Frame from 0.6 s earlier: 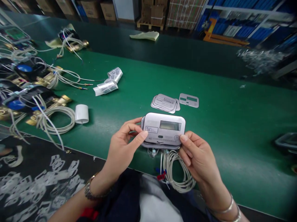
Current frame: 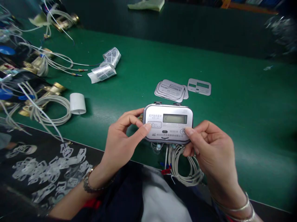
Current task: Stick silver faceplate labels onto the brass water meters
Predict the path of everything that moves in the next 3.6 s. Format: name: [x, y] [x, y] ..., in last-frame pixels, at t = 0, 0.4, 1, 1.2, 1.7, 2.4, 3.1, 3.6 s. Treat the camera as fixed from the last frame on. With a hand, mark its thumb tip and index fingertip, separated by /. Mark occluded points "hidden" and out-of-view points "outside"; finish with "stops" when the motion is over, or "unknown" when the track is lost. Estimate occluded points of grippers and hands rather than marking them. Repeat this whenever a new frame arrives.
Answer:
left hand: [149, 125]/[143, 131] [149, 126]/[144, 132] [149, 125]/[144, 131] [149, 125]/[143, 130] [149, 125]/[142, 131] [159, 137]/[146, 107] [157, 134]/[148, 108] [162, 109]/[160, 109]
right hand: [186, 128]/[193, 138] [185, 128]/[193, 138] [186, 129]/[193, 137] [185, 128]/[192, 137] [184, 128]/[191, 137] [183, 130]/[190, 140] [184, 130]/[191, 143] [177, 114]/[178, 110]

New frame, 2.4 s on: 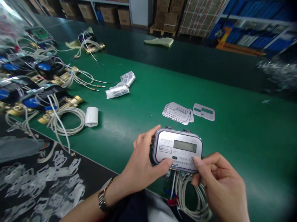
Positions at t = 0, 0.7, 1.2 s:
left hand: [169, 161]/[158, 129] [167, 158]/[160, 130] [174, 135]/[170, 132]
right hand: [193, 157]/[199, 167] [194, 157]/[201, 171] [188, 141]/[187, 135]

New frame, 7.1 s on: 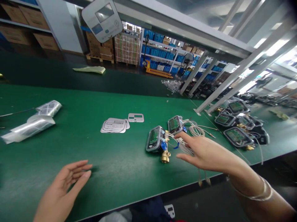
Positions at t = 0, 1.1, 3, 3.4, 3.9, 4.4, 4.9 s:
brass water meter with cables: [158, 141] [119, 169] [116, 151] stops
curled strip of small stickers: [33, 123] [33, 123] [42, 122] [55, 119] [49, 122] stops
left hand: [93, 171]/[87, 164] [119, 205]/[93, 159] [25, 121]/[19, 122] [56, 125]/[58, 123] [45, 121]/[59, 125] [46, 121]/[58, 124] [91, 133]/[82, 125]
right hand: [179, 153]/[175, 137] [124, 185]/[121, 147] [112, 139]/[117, 127] [64, 123]/[70, 122] [57, 122]/[56, 121] [51, 123]/[51, 124] [128, 115]/[134, 117]

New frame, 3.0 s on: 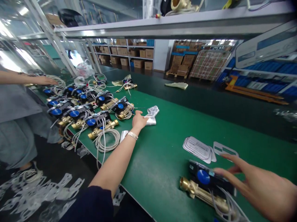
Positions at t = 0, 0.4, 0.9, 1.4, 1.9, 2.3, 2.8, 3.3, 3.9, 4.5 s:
brass water meter with cables: [208, 182] [208, 182] [208, 182] [208, 182] [208, 182] [218, 186] [203, 185] stops
curled strip of small stickers: [151, 117] [160, 119] [157, 120] [156, 120] [154, 118] stops
small printed sticker: hidden hidden hidden hidden [266, 160] [284, 210] [250, 212] [217, 190] [217, 191] [218, 192]
left hand: [147, 114]/[143, 113] [163, 124]/[162, 123] [159, 119]/[161, 124] [158, 119]/[160, 123] [197, 149]/[191, 137] [235, 194]/[236, 184] [214, 200]/[214, 172] [209, 200]/[209, 170] [212, 203]/[212, 171] [215, 207]/[214, 174]
right hand: [216, 169]/[218, 155] [169, 126]/[170, 126] [164, 123]/[163, 121] [165, 123]/[165, 124] [267, 159]/[270, 163] [296, 216]/[293, 218] [255, 208]/[261, 214] [220, 185]/[229, 195] [219, 185]/[229, 194] [221, 188]/[232, 198]

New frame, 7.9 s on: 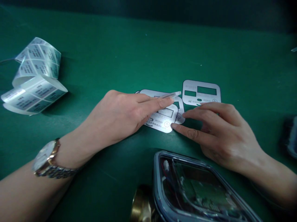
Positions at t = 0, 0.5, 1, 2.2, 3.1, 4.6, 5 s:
silver faceplate label: hidden hidden [171, 115] [164, 110] hidden hidden hidden
stack of silver faceplate labels: [160, 110] [159, 109] [153, 107] [158, 91] [150, 118] stops
left hand: [153, 111]/[172, 98] [157, 134]/[175, 100] [150, 108]/[179, 89] [147, 100]/[170, 76] unknown
right hand: [190, 133]/[175, 127] [189, 136]/[174, 131] [192, 128]/[176, 121] [175, 119]/[175, 97] unknown

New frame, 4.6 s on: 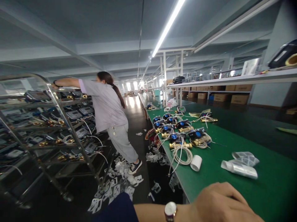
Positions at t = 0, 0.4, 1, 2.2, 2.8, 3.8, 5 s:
white roll of stickers: [196, 163] [196, 163] [196, 163] [196, 163] [218, 179] [232, 195] [235, 197]
silver faceplate label: hidden hidden outside [182, 158] [184, 142] [210, 158] [229, 154]

